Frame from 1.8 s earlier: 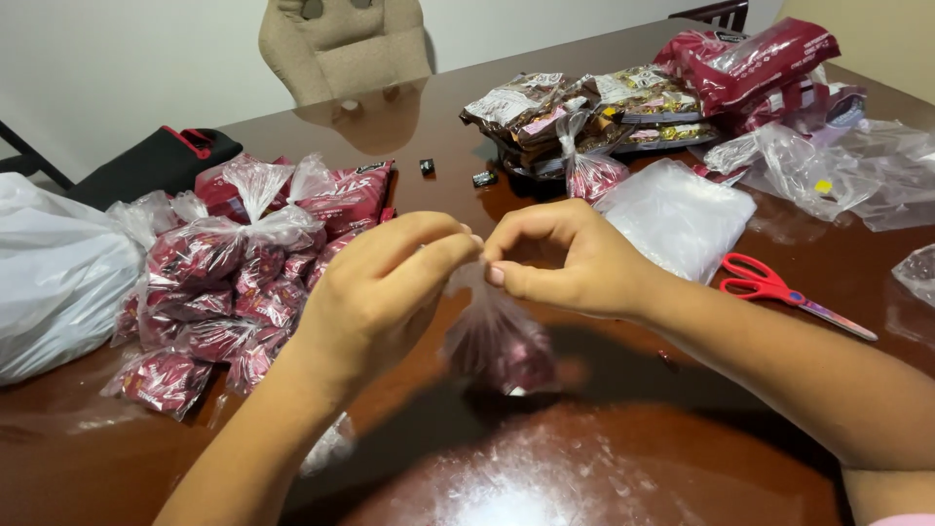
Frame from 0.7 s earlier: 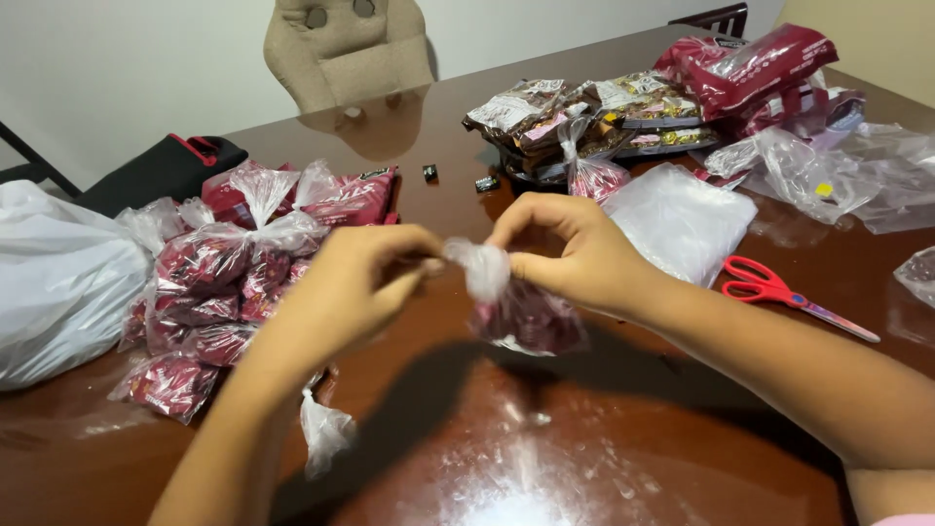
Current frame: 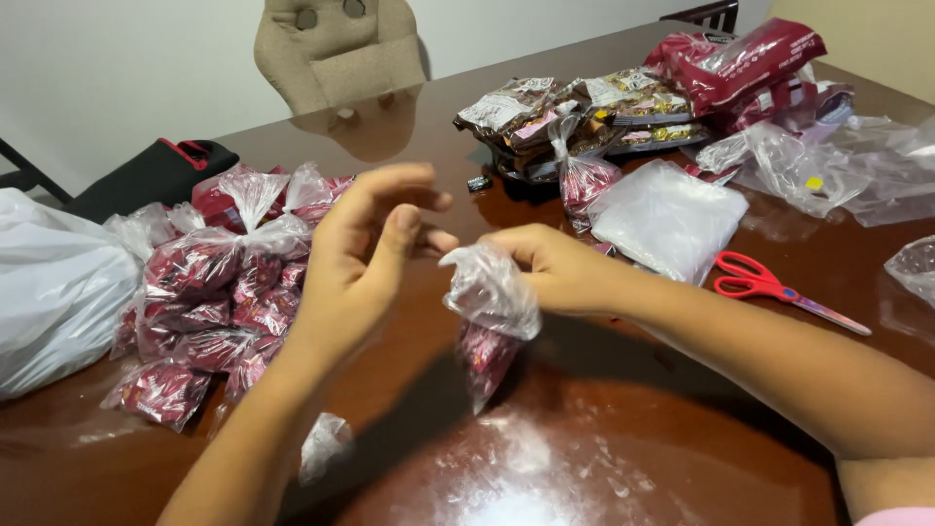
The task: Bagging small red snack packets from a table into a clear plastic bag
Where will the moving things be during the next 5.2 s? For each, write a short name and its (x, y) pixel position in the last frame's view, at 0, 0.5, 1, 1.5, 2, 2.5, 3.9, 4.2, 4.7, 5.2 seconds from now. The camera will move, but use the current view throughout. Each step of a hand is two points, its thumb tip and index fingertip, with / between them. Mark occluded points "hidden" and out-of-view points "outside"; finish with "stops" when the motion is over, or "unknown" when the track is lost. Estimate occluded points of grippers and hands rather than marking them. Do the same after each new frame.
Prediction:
small clear plastic bag of red snack packets: (489, 333) (497, 350) (553, 381) (580, 387) (536, 408) (510, 379) (500, 318) (502, 277) (504, 311) (523, 301)
left hand: (411, 212)/(427, 180) (412, 239)/(446, 219) (540, 350)/(527, 267) (487, 326)/(491, 312) (485, 321)/(462, 315) (475, 300)/(473, 295) (467, 271)/(446, 271) (471, 274)/(466, 276) (471, 292)/(492, 274) (507, 340)/(514, 279)
right hand: (474, 285)/(483, 293) (462, 317)/(467, 325) (503, 341)/(491, 340) (506, 366)/(552, 362) (493, 357)/(533, 378) (496, 315)/(438, 265) (484, 316)/(456, 203) (497, 289)/(452, 207) (477, 327)/(443, 228) (488, 327)/(447, 238)

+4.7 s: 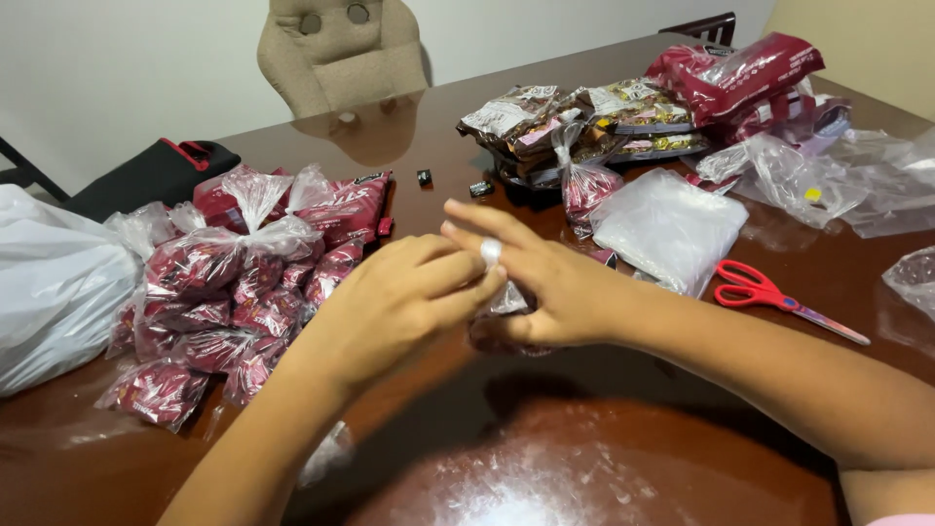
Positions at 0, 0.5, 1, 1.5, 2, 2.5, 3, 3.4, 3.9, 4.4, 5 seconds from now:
small clear plastic bag of red snack packets: (507, 313) (526, 303) (522, 298) (508, 279) (501, 284) (505, 294) (517, 289) (506, 283) (507, 289) (506, 319) (526, 319)
left hand: (474, 293)/(496, 276) (512, 341)/(519, 281) (499, 279)/(502, 267) (495, 261)/(499, 254) (496, 280)/(477, 278) (485, 273)/(490, 261) (478, 280)/(503, 268) (492, 257)/(496, 238) (497, 265)/(489, 272) (489, 273)/(480, 272) (504, 263)/(510, 256)
right hand: (479, 329)/(447, 230) (490, 329)/(451, 240) (492, 315)/(459, 221) (512, 286)/(478, 203) (504, 312)/(468, 233) (492, 316)/(470, 212) (487, 312)/(470, 218) (497, 298)/(478, 211) (506, 314)/(472, 247) (511, 319)/(489, 262) (515, 302)/(521, 261)

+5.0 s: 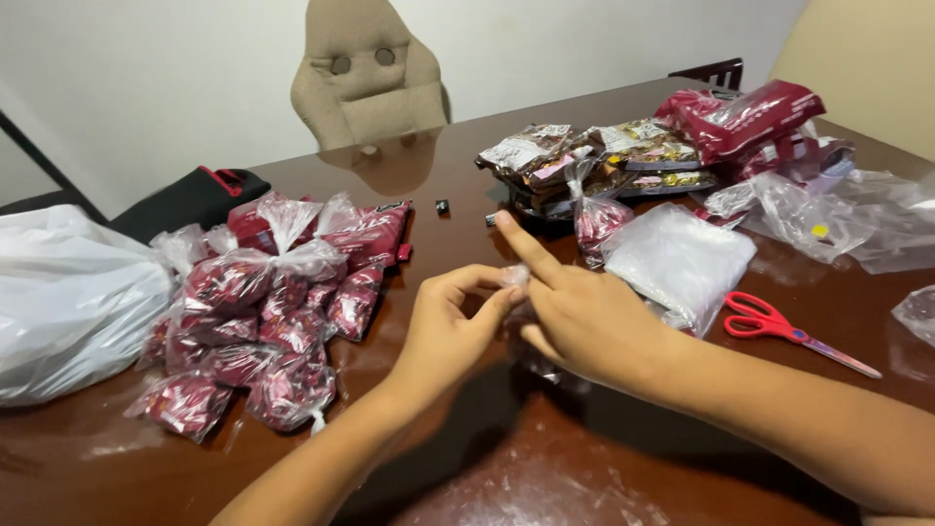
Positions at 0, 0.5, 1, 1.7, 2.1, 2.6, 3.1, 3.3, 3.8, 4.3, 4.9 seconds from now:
small clear plastic bag of red snack packets: (538, 343) (526, 335) (541, 349) (530, 360) (517, 336) (541, 378) (533, 343) (512, 354) (514, 379) (525, 375) (536, 387)
left hand: (518, 289)/(523, 283) (498, 290)/(518, 268) (518, 290)/(517, 281) (512, 304)/(494, 308) (474, 259)/(470, 275) (507, 302)/(498, 304) (506, 292)/(491, 287) (506, 292)/(490, 283) (496, 311)/(491, 300) (502, 318)/(513, 314) (512, 327)/(520, 326)
right hand: (527, 326)/(534, 288) (522, 314)/(530, 288) (524, 323)/(513, 283) (529, 334)/(495, 287) (571, 393)/(549, 358) (520, 293)/(520, 296) (522, 296)/(524, 297) (517, 311)/(511, 308) (522, 299)/(509, 296) (524, 317)/(526, 316) (525, 308)/(527, 311)

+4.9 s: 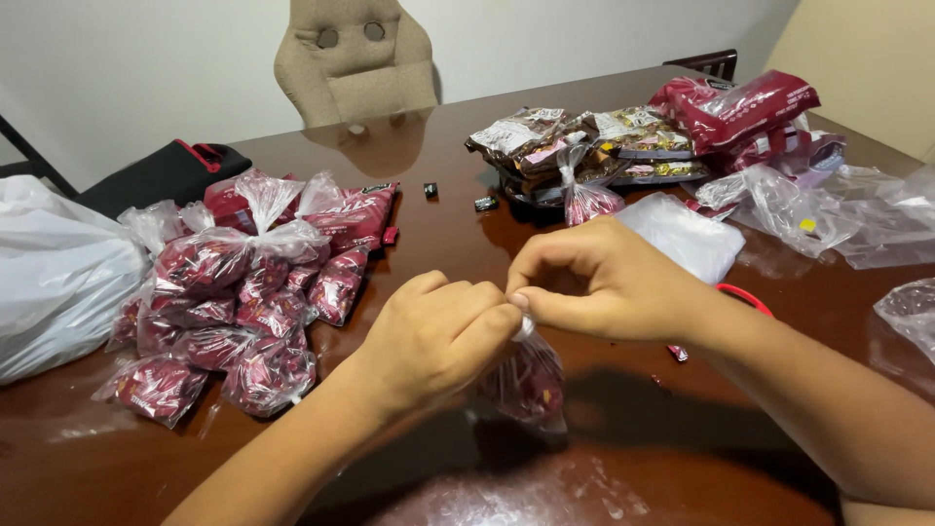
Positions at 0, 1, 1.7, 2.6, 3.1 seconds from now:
small clear plastic bag of red snack packets: (526, 377) (542, 368) (560, 352) (528, 385) (532, 369)
left hand: (503, 314)/(511, 313) (509, 332)/(518, 319) (508, 316)/(514, 291) (508, 311)/(513, 296) (510, 311)/(519, 302)
right hand: (516, 296)/(519, 299) (533, 254)/(551, 247) (534, 267)/(517, 263) (527, 293)/(498, 270) (531, 273)/(525, 274)

